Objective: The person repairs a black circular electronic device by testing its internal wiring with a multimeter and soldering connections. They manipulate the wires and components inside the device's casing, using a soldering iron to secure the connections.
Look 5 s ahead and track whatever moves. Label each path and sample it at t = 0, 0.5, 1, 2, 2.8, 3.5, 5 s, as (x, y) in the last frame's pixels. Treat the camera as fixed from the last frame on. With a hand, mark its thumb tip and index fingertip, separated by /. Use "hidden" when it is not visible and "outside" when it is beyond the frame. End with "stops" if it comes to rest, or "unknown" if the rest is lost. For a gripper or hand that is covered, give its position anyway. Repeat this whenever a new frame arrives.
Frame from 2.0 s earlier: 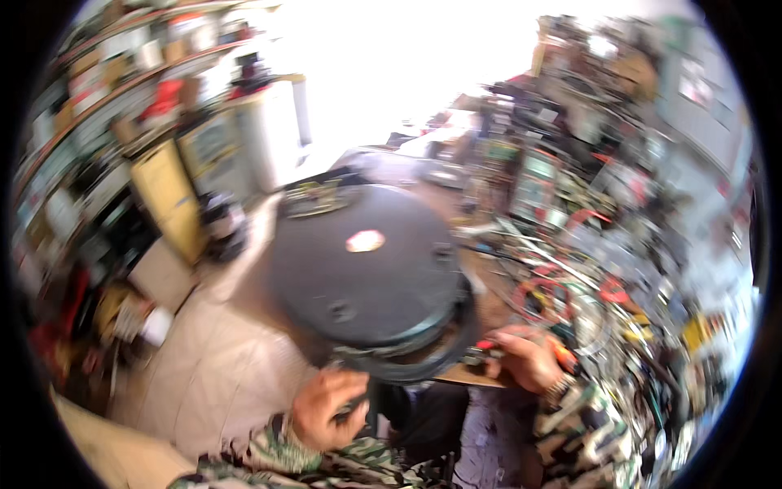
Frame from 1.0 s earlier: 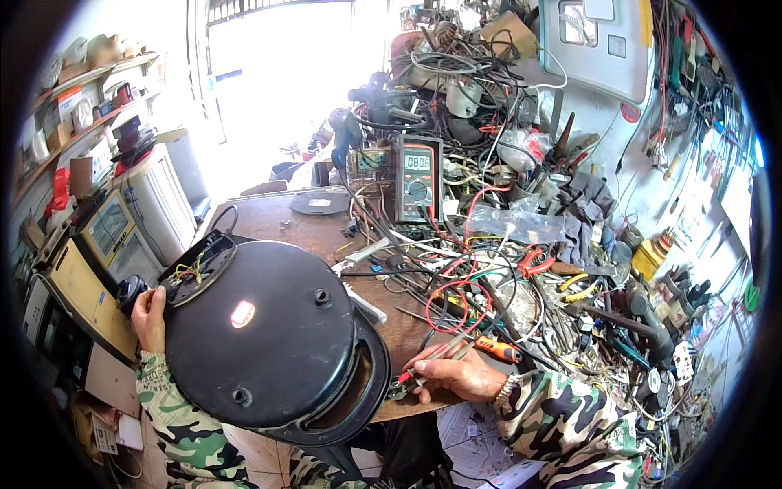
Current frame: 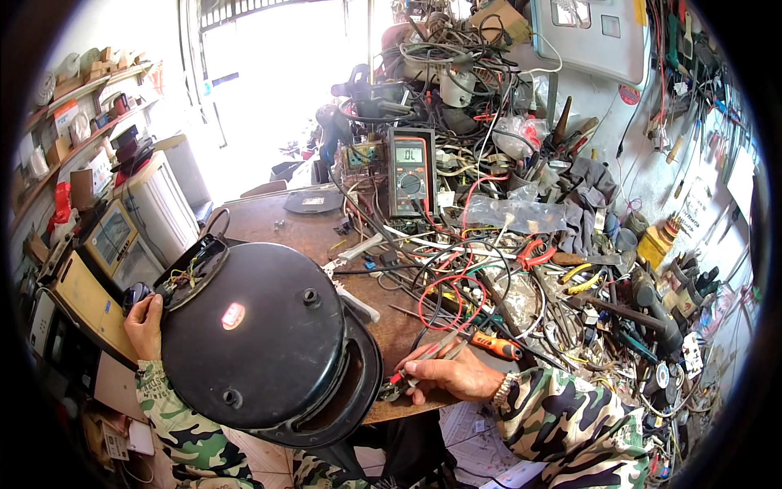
black round electric griddle: (259, 334) (254, 337) (251, 338) (239, 340) (228, 343) (224, 344) (182, 359)
red and black multimeter probes: (417, 361) (412, 362) (407, 364) (398, 367) (390, 370) (385, 373) (398, 368)
black power plug with cord: (387, 391) (384, 393) (380, 395) (370, 397) (363, 399) (358, 402) (379, 394)
left hand: (154, 298)/(154, 296) (152, 299)/(151, 294) (148, 301)/(149, 294) (147, 305)/(147, 287) (144, 307)/(147, 295) (145, 303)/(146, 293) (152, 291)/(154, 275)
right hand: (410, 365)/(401, 371) (406, 366)/(397, 370) (402, 366)/(395, 372) (391, 371)/(384, 374) (383, 373)/(376, 377) (378, 376)/(372, 379) (399, 364)/(392, 369)

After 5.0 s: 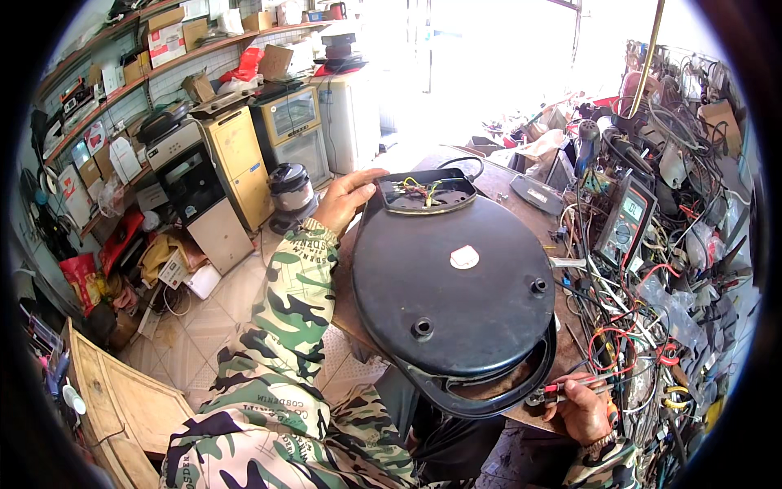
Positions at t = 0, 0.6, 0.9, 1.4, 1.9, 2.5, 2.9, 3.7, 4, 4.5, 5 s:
black round electric griddle: (452, 287) (437, 281) (428, 277) stops
left hand: (373, 187)/(380, 172) (360, 188)/(373, 175) (353, 184)/(365, 175) (354, 183)/(362, 177) (355, 182)/(362, 177) (355, 184)/(363, 175) (353, 190)/(365, 173) stops
right hand: (572, 382)/(558, 383) (562, 383)/(549, 381) (556, 382)/(543, 382) stops

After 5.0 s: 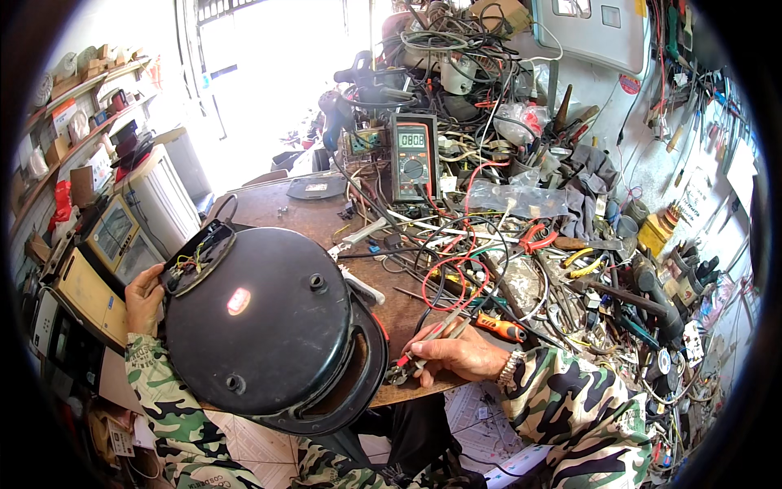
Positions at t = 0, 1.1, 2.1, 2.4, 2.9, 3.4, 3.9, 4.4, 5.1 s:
black power plug with cord: (396, 375) (394, 376) (395, 375) (412, 370) (408, 375) (396, 375) (395, 375) (400, 374) (414, 369)
right hand: (416, 347)/(407, 353) (415, 346)/(408, 353) (416, 345)/(409, 352) (431, 340)/(423, 343) (424, 344)/(418, 349) (415, 347)/(410, 352) (416, 345)/(410, 351) (421, 344)/(412, 348) (435, 339)/(428, 342)

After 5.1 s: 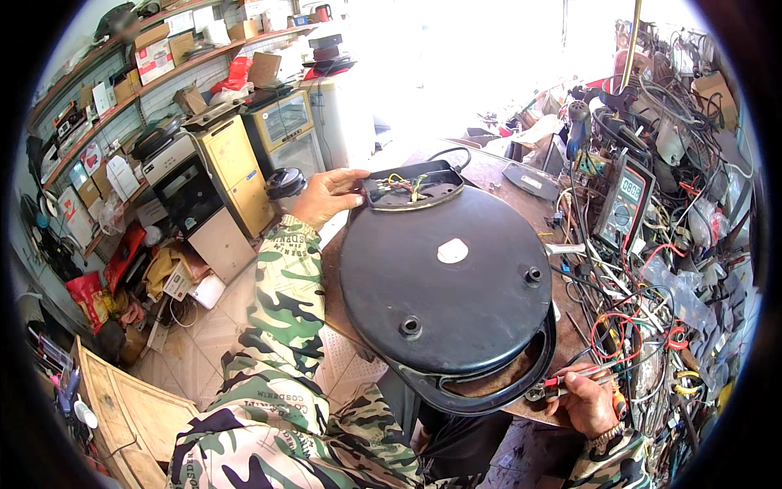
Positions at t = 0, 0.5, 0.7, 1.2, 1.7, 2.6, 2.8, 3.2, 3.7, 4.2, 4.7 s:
black round electric griddle: (445, 281) (432, 280) (426, 278) (421, 273) (420, 272) (419, 272) (419, 272) (420, 272) (420, 273) (452, 282) (455, 282)
left hand: (360, 201)/(366, 174) (353, 194)/(361, 176) (349, 192)/(356, 173) (346, 193)/(353, 173) (351, 193)/(354, 173) (344, 185)/(351, 173) (344, 185)/(351, 174) (345, 186)/(353, 174) (347, 192)/(356, 174) (358, 192)/(368, 174) (361, 190)/(370, 176)
right hand: (573, 377)/(562, 376) (567, 377)/(555, 376) (559, 377)/(548, 376) (554, 376)/(541, 376) (555, 376)/(542, 376) (556, 376)/(545, 377) (556, 376)/(544, 377) (557, 377)/(544, 377) (558, 376)/(546, 378) (574, 375)/(561, 374) (575, 375)/(563, 374)

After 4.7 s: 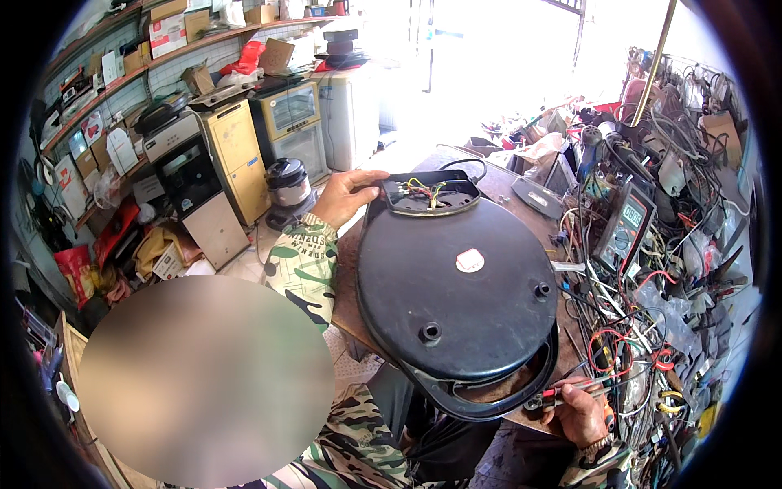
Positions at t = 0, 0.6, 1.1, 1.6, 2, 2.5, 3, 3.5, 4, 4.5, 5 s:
black round electric griddle: (457, 290) (446, 289) (419, 276) (417, 276) (420, 276) (426, 282) (457, 288) stops
red and black multimeter probes: (566, 389) (561, 392) (556, 388) (556, 388) (557, 388) (557, 389) (562, 384) (567, 385) (539, 418) (515, 429) (503, 433)
black power plug with cord: (534, 402) (532, 405) (520, 400) (520, 400) (521, 401) (524, 402) (525, 396) (542, 404) (502, 437) (476, 441) (482, 440)
left hand: (376, 190)/(386, 177) (367, 188)/(378, 176) (352, 184)/(363, 172) (351, 185)/(362, 171) (354, 186)/(365, 172) (360, 187)/(370, 173) (437, 380)/(457, 359) (527, 428)/(544, 391) (505, 442)/(510, 419) (472, 446)/(479, 424) (474, 447)/(489, 429)
right hand: (570, 387)/(558, 386) (562, 389)/(549, 389) (552, 387)/(541, 388) (551, 387)/(540, 387) (552, 388)/(541, 387) (555, 389)/(544, 388) (560, 384)/(549, 384) (563, 386)/(552, 387) (537, 418)/(520, 418) (511, 427)/(494, 418) outside/(492, 464)

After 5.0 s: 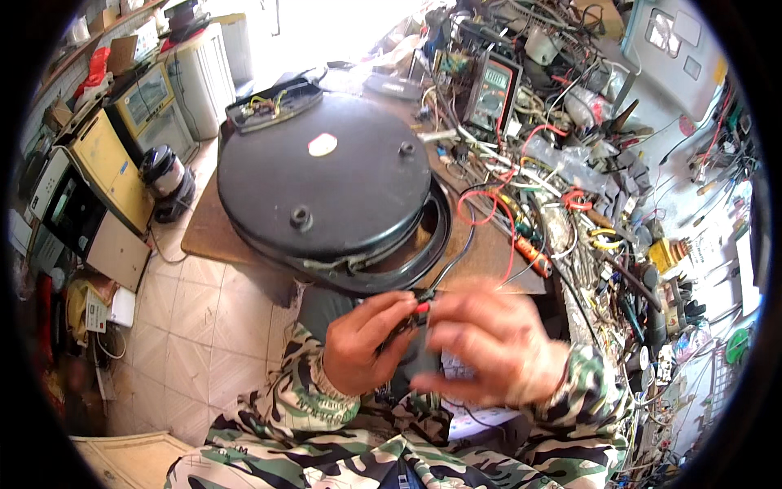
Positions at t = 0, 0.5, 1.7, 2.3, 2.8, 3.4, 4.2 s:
red and black multimeter probes: (430, 302) (438, 292) (461, 286) (466, 290) (468, 290) (480, 262) (490, 233)
black power plug with cord: (413, 318) (424, 310) (408, 311) (415, 316) (434, 312) (445, 308) hidden
left hand: (410, 329)/(411, 302) (417, 318)/(418, 288) (418, 326)/(409, 293) (423, 323)/(417, 297) (425, 324)/(424, 292) (439, 318)/(438, 283) (307, 280)/(291, 256)
right hand: (430, 383)/(431, 336) (432, 325)/(426, 286) (450, 319)/(428, 285) (444, 319)/(427, 287) (440, 326)/(434, 295) (456, 316)/(446, 291) (502, 257)/(495, 237)

